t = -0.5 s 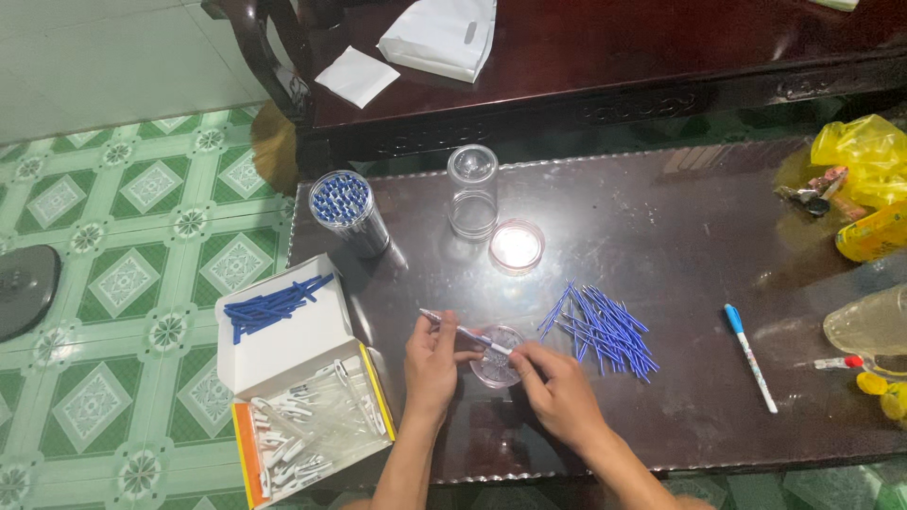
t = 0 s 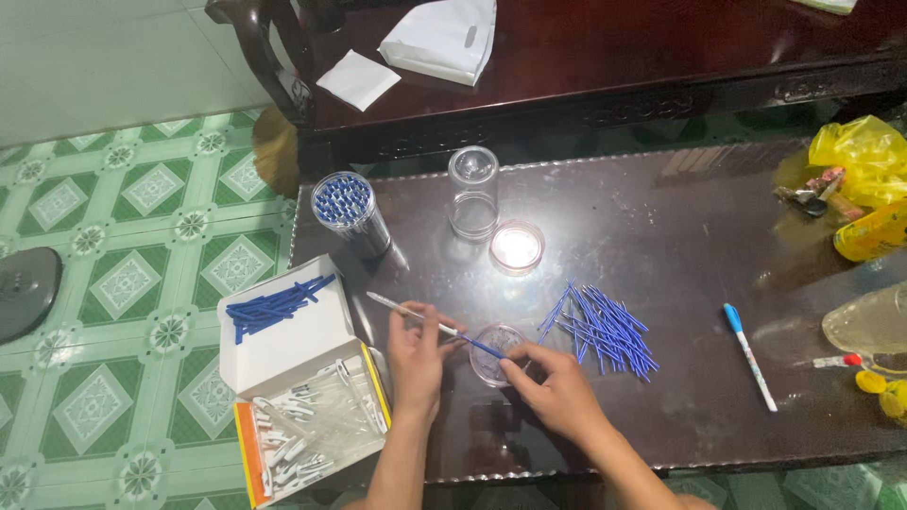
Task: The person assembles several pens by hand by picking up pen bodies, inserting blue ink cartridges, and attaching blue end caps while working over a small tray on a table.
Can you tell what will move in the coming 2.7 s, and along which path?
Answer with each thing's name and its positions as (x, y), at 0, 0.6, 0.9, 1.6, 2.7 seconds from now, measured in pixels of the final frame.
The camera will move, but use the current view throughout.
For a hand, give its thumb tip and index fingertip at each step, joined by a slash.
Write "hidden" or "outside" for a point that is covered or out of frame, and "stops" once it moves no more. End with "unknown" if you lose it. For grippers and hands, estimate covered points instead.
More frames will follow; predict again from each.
blue ink cartridge: (492, 351) (543, 339) (543, 336) hidden hidden
clear jar full of pens: (351, 217) (351, 217) (351, 217) (351, 217) (371, 254)
left hand: (436, 309)/(431, 311) (451, 315)/(442, 311) (509, 339)/(504, 339) (329, 403)/(335, 403) (375, 322)/(340, 308)
right hand: (503, 365)/(505, 372) (542, 362)/(539, 367) (590, 336)/(589, 351) (572, 325)/(560, 324) (364, 287)/(385, 219)

